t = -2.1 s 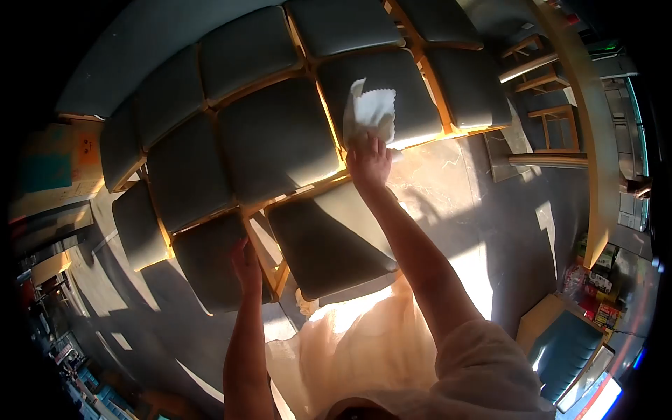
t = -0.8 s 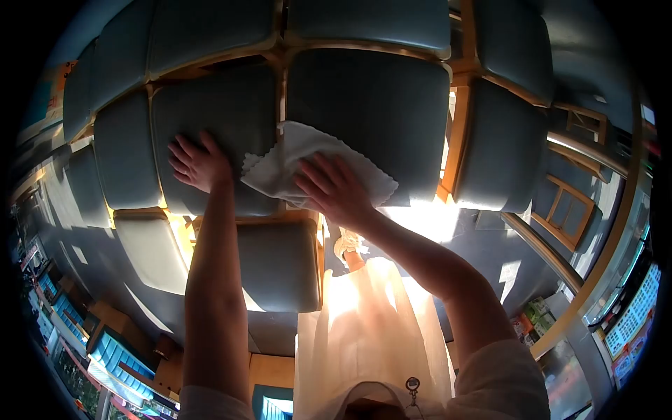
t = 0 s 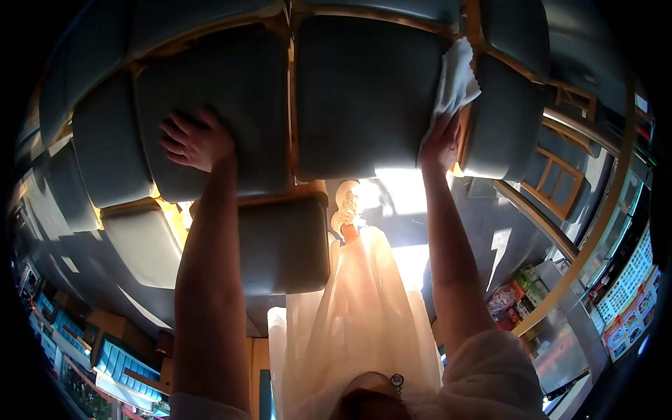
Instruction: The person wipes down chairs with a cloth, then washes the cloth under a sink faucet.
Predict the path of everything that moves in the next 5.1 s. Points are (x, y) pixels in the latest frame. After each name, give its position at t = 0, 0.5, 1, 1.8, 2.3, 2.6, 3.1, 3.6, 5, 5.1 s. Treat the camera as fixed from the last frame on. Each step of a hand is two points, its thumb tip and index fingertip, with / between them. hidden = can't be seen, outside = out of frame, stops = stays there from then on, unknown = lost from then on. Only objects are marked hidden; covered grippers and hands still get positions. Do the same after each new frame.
white cleaning cloth: (454, 86) (332, 81) (459, 22) outside outside outside (130, 26) outside (429, 117) (454, 150)
right hand: (442, 116)/(457, 108) (304, 112)/(308, 86) (463, 3)/(461, 2) outside (373, 2)/outside outside (139, 39)/(128, 35) outside (447, 160)/(449, 147) (464, 183)/(461, 176)

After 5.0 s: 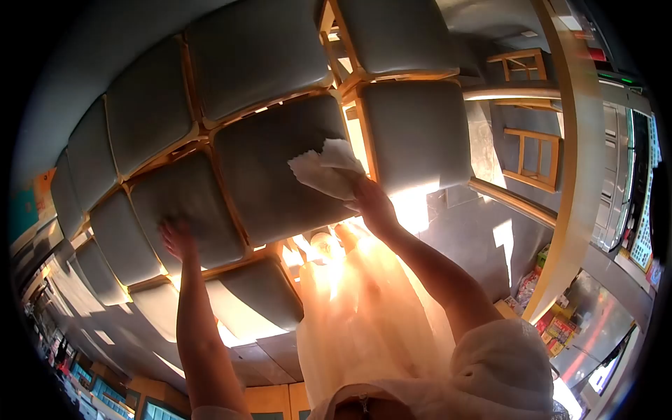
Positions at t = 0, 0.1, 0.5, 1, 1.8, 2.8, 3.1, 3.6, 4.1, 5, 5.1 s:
white cleaning cloth: (329, 170) (364, 187) (400, 140) (458, 142) (439, 91) (409, 180) (391, 123) (443, 78) (376, 40) (413, 8) outside
left hand: (185, 218)/(166, 216) (211, 219)/(192, 210) (331, 196)/(329, 191) (306, 119)/(319, 154) stops
right hand: (357, 199)/(356, 187) (382, 213)/(381, 206) (377, 182)/(383, 161) (447, 154)/(455, 142) (446, 86)/(452, 78) (399, 195)/(413, 180) (372, 144)/(374, 125) (459, 78)/(457, 79) (373, 57)/(373, 40) (383, 13)/(391, 3) (340, 16)/(342, 4)

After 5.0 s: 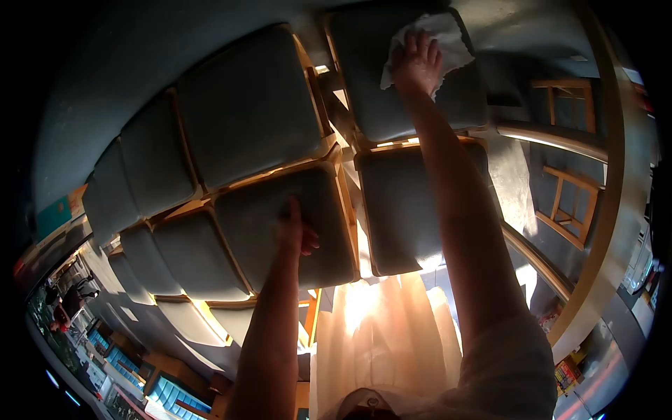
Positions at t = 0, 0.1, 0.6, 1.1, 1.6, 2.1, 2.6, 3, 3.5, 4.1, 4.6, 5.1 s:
white cleaning cloth: (433, 46) (363, 33) (429, 12) (472, 73) (421, 102) (411, 15) (330, 44) (345, 60) (451, 107) (364, 64) (332, 66) (432, 23)
right hand: (394, 54)/(404, 39) (339, 63)/(339, 46) (440, 9)/(440, 3) (479, 90)/(486, 92) (406, 120)/(421, 99) (393, 11)/(418, 5) (328, 35)/(327, 16) (348, 87)/(344, 80) (442, 116)/(452, 100) (357, 76)/(366, 47) (334, 75)/(329, 61) (449, 13)/(457, 14)

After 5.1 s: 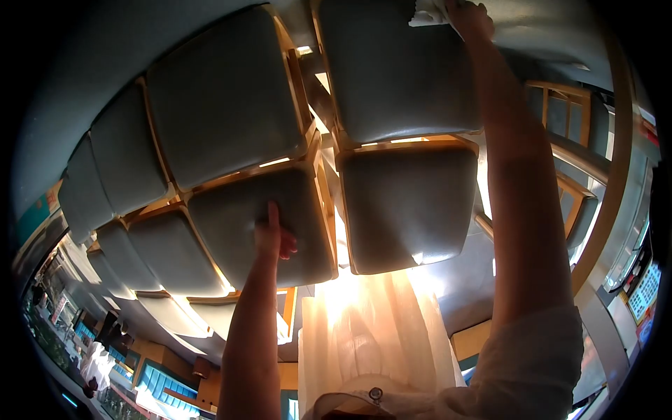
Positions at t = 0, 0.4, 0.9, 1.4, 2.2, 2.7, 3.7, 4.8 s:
white cleaning cloth: (433, 13) (463, 61) (395, 77) (357, 21) (378, 134) (459, 235) (327, 367) outside
left hand: (272, 200)/(287, 239) (272, 200)/(289, 239) (271, 199)/(288, 237) (272, 201)/(288, 238) (273, 199)/(288, 237) (277, 210)/(293, 232) (328, 405)/(337, 406) (269, 410)/(272, 406)
right hand: (454, 5)/(463, 7) (474, 65)/(477, 65) (376, 105)/(379, 74) (334, 43)/(337, 22) (357, 164)/(356, 143) (441, 236)/(452, 219) (312, 367)/(309, 356) outside

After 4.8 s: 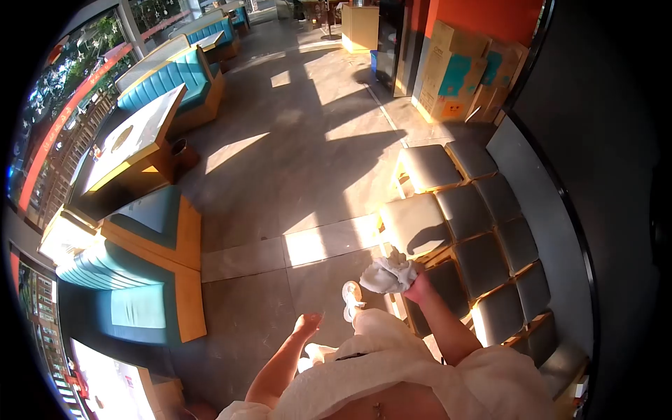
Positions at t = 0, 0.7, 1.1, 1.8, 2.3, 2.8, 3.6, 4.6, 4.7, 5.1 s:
white cleaning cloth: (388, 274) (367, 118) (401, 110) (454, 78) (497, 101) (542, 99) (584, 138) (630, 213) (630, 221) (621, 251)
left hand: (321, 316)/(322, 320) (262, 220)/(262, 228) (332, 85)/(332, 88) (376, 79)/(372, 82) (493, 87)/(493, 90) (504, 87)/(502, 90) (584, 133)/(583, 136) (634, 215)/(633, 219) (634, 224)/(633, 228) (624, 256)/(621, 257)
right hand: (410, 259)/(396, 256) (387, 112)/(373, 112) (408, 107)/(404, 108) (464, 78)/(462, 76) (503, 101)/(501, 103) (546, 104)/(546, 102) (589, 147)/(588, 146) (620, 211)/(619, 217) (622, 219)/(621, 225) (625, 250)/(625, 255)

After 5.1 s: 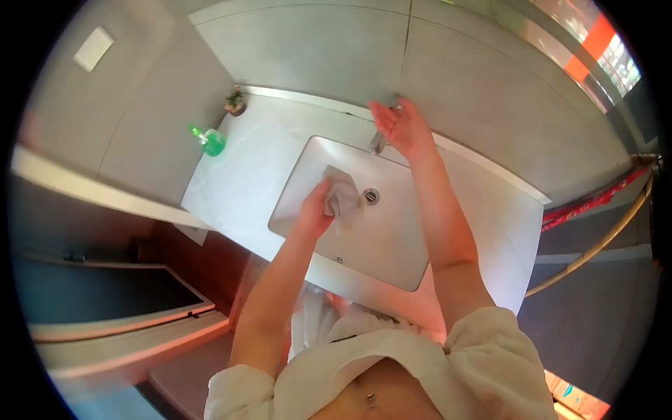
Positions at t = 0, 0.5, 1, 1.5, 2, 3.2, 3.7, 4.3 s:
white cleaning cloth: (342, 196) (391, 171) (362, 167) (376, 177) (370, 178) (362, 184) (352, 166) (383, 181)
left hand: (325, 182)/(336, 178) (380, 156)/(386, 161) (359, 149)/(369, 154) (382, 161)/(388, 171) (375, 165)/(379, 171) (361, 157)/(371, 163) (353, 141)/(352, 143) (368, 154)/(370, 154)
right hand: (400, 107)/(388, 108) (420, 174)/(416, 173) (396, 105)/(383, 113) (408, 110)/(396, 123) (389, 171)/(387, 173) (364, 155)/(369, 158) (368, 169)/(369, 173) (415, 173)/(415, 175)

